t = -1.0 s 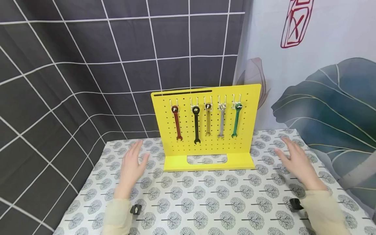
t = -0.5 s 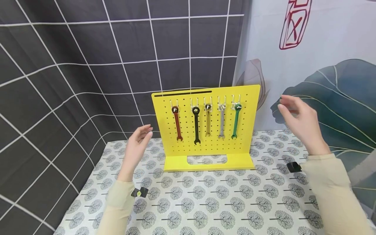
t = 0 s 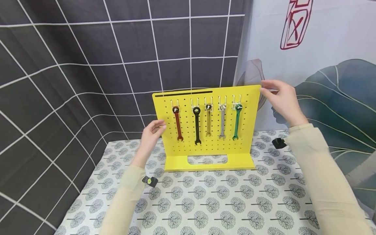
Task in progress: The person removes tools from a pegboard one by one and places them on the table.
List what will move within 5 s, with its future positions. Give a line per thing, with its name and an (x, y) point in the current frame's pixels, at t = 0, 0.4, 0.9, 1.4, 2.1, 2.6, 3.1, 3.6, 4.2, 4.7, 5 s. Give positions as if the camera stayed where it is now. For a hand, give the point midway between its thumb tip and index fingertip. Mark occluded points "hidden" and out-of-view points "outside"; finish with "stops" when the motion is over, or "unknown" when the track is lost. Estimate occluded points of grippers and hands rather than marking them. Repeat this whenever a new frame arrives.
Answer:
red combination wrench: (178, 124) (178, 124) (179, 124) (182, 126) (179, 130) (176, 130) (151, 129) (150, 135) (156, 149) (158, 157) (159, 157)
left hand: (166, 124) (174, 122) (179, 122) (185, 125) (183, 129) (178, 131) (155, 128) (152, 132) (158, 144) (160, 152) (161, 155)

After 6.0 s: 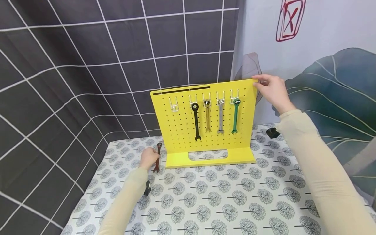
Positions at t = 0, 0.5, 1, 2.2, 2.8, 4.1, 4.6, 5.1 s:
black combination wrench: (197, 121) (197, 121) (197, 121) (197, 123) (196, 124) (174, 124) (145, 125) (143, 135)
left hand: (160, 157) (162, 151) (171, 132) (203, 120) (200, 121) (177, 120) (149, 122) (144, 129)

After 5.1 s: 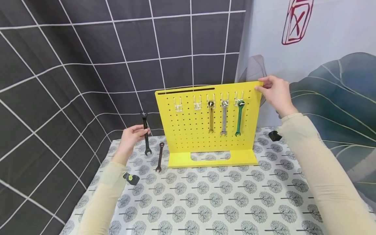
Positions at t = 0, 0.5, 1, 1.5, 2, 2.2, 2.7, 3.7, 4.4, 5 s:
black combination wrench: (146, 134) (151, 144) (151, 150) (152, 152) (152, 154) (153, 156) (152, 156) (152, 157) (155, 156) (155, 156)
left hand: (148, 128) (151, 138) (152, 145) (153, 147) (154, 150) (153, 152) (153, 153) (152, 153) (154, 140) (165, 130)

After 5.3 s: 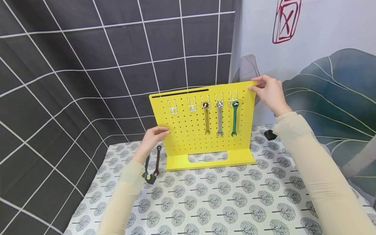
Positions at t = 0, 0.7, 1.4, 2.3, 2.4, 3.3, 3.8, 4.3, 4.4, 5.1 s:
left hand: (170, 131) (190, 128) (205, 124) (216, 125) (216, 125) (216, 127) stops

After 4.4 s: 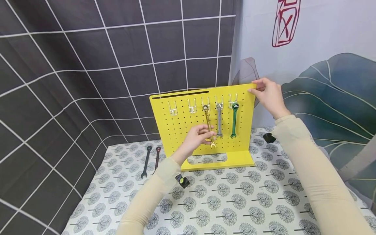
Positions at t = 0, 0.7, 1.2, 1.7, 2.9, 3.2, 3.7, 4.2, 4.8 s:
gold combination wrench: (209, 126) (209, 125) (204, 126) (181, 124) (126, 127) (120, 129) (121, 133) (123, 138) (130, 145)
left hand: (216, 131) (217, 131) (213, 132) (189, 131) (135, 132) (128, 132) (124, 138) (127, 143) (132, 149)

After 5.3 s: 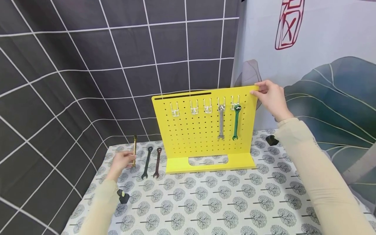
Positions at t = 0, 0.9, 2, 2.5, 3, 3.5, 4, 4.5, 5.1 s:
gold combination wrench: (135, 151) (138, 160) (139, 164) stops
left hand: (136, 156) (139, 165) (139, 168) (138, 169) (138, 165) (140, 151) (154, 143) (176, 137) (201, 132)

